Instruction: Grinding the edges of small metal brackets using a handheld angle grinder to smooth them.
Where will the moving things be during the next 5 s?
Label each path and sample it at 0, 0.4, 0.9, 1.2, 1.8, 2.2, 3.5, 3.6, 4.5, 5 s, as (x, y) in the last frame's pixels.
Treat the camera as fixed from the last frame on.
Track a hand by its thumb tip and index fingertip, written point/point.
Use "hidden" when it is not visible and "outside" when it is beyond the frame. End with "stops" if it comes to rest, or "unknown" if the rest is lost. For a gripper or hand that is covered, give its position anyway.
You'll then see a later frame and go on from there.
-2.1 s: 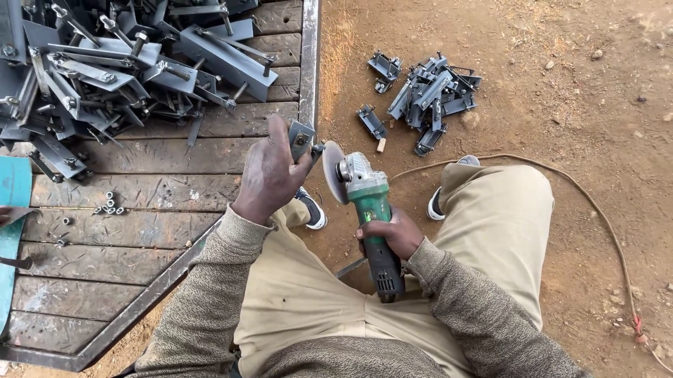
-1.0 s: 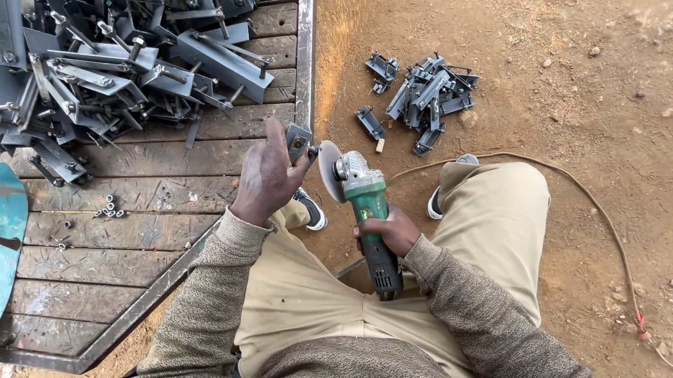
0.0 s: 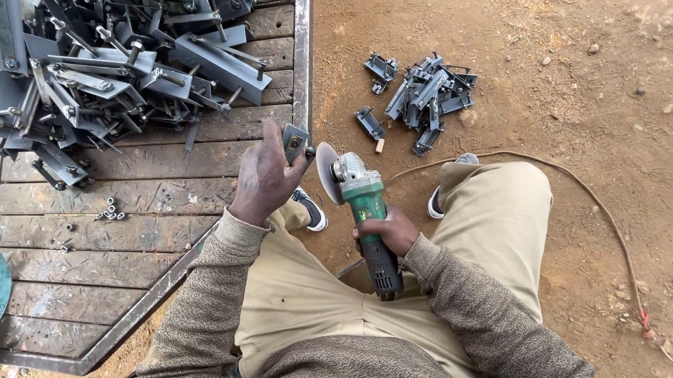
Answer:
green angle grinder: (367, 209) (369, 209) (368, 205) (371, 206) (381, 206) (383, 206) (376, 191) stops
grey metal bracket with bolts: (296, 145) (294, 145) (297, 145) (296, 148) (304, 153) (300, 167) stops
left hand: (302, 155)/(286, 140) (305, 154)/(288, 140) (306, 156)/(291, 142) (306, 158)/(290, 142) (298, 165)/(298, 152) (310, 166)/(300, 163) (304, 156)/(305, 157) (305, 156)/(305, 156) (309, 170)/(315, 152) (314, 170)/(312, 153)
right hand: (355, 236)/(358, 226) (355, 236)/(358, 226) (356, 233)/(356, 225) (360, 232)/(361, 225) (366, 230)/(369, 220) (368, 231)/(371, 222) (358, 214)/(367, 201) stops

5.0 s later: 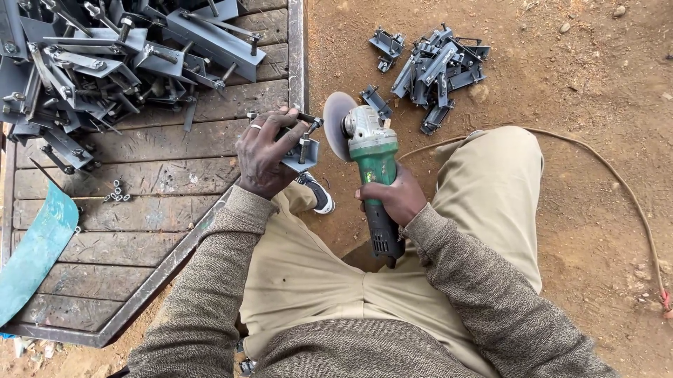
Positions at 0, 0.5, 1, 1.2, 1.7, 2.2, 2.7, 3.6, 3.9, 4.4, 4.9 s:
grey metal bracket with bolts: (297, 144) (297, 145) (296, 145) (296, 145) (298, 146) (296, 145) (298, 145) (301, 148) (295, 147) (248, 131) (248, 134)
left hand: (309, 147)/(306, 129) (311, 149)/(308, 129) (309, 147)/(307, 129) (310, 149)/(307, 130) (310, 150)/(308, 129) (308, 149)/(307, 130) (306, 148)/(307, 129) (305, 144)/(310, 131) (301, 142)/(306, 130) (220, 145)/(222, 111) (271, 118)/(237, 114)

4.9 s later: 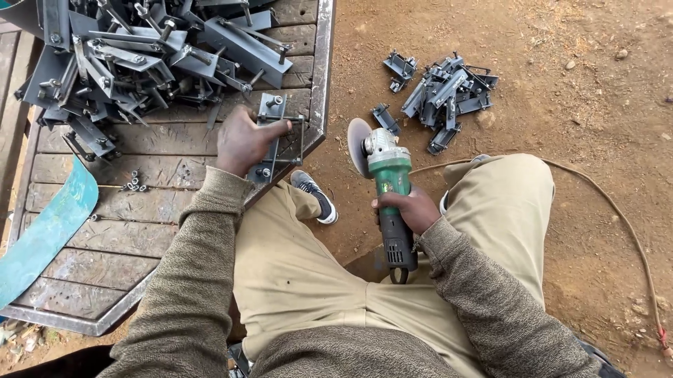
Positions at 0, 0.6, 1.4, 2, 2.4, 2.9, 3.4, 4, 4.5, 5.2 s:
green angle grinder: (391, 185) (391, 186) (387, 190) (382, 190) (381, 190) (381, 189) (383, 189) (381, 188) stops
grey metal bracket with bolts: (269, 138) (296, 106) (302, 127) (303, 128) (301, 129) (302, 129) stops
left hand: (293, 124)/(260, 118) (312, 113)/(295, 108) (318, 129)/(304, 127) (318, 129)/(304, 130) (321, 128)/(305, 129) (321, 129)/(307, 129) (322, 128)/(310, 127) (323, 131)/(308, 129) (326, 132)/(317, 129) (327, 136)/(310, 132)
right hand: (375, 206)/(380, 200) (373, 207)/(379, 200) (371, 213)/(376, 204) (366, 214)/(370, 206) stops

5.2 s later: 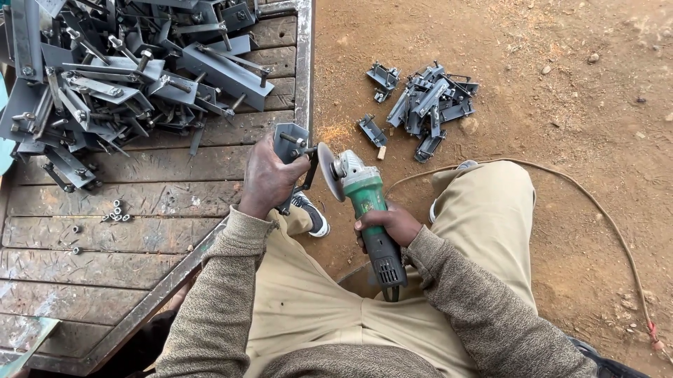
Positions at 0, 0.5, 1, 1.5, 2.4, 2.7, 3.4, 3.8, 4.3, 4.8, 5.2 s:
green angle grinder: (367, 204) (372, 205) (381, 203) (383, 200) (374, 197) (373, 196) (375, 197) (380, 198) (380, 198) (373, 212) (367, 218)
grey metal bracket with bolts: (292, 155) (290, 156) (292, 160) (280, 165) (278, 172) (278, 171) (278, 176) (268, 160) (261, 181) (259, 170) (260, 168)
left hand: (315, 157)/(297, 154) (314, 158)/(302, 151) (301, 175)/(288, 146) (302, 177)/(303, 160) (302, 184)/(303, 167) (299, 185)/(303, 168) (299, 190)/(302, 172) (286, 179)/(299, 175) (270, 155)/(266, 130) (270, 139)/(262, 125) (277, 143)/(267, 126)
right hand: (358, 230)/(358, 224) (361, 229)/(361, 225) (368, 224)/(369, 219) (371, 220)/(372, 218) (359, 221)/(364, 209) (361, 220)/(367, 208) (362, 221)/(368, 209) (365, 224)/(370, 212) (363, 224)/(367, 212) (361, 240)/(360, 224) (354, 246)/(356, 227)

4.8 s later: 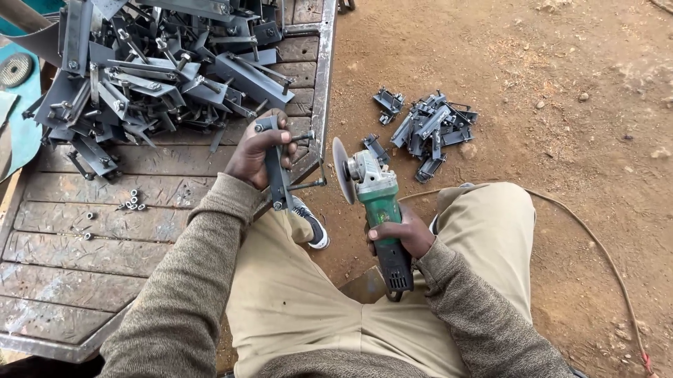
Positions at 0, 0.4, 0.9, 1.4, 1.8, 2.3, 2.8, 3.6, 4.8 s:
green angle grinder: (381, 211) (375, 215) (371, 215) (371, 216) (372, 212) (369, 227) (369, 227) (382, 211) (390, 206)
grey metal bracket with bolts: (278, 164) (279, 161) (278, 163) (280, 163) (283, 167) (275, 162) (275, 160) (271, 144) (284, 145)
left hand: (291, 136)/(284, 123) (298, 139)/(289, 123) (297, 141)/(288, 127) (297, 142)/(289, 127) (303, 146)/(295, 129) (285, 136)/(277, 122) (285, 136)/(277, 121) (265, 105)/(260, 113) (288, 165)/(285, 134)
right hand: (368, 236)/(368, 223) (362, 240)/(363, 224) (358, 242)/(359, 225) (357, 241)/(358, 225) (357, 238)/(359, 221) (360, 254)/(359, 237) (359, 257)/(358, 241) (366, 235)/(368, 225) (374, 228)/(376, 224)

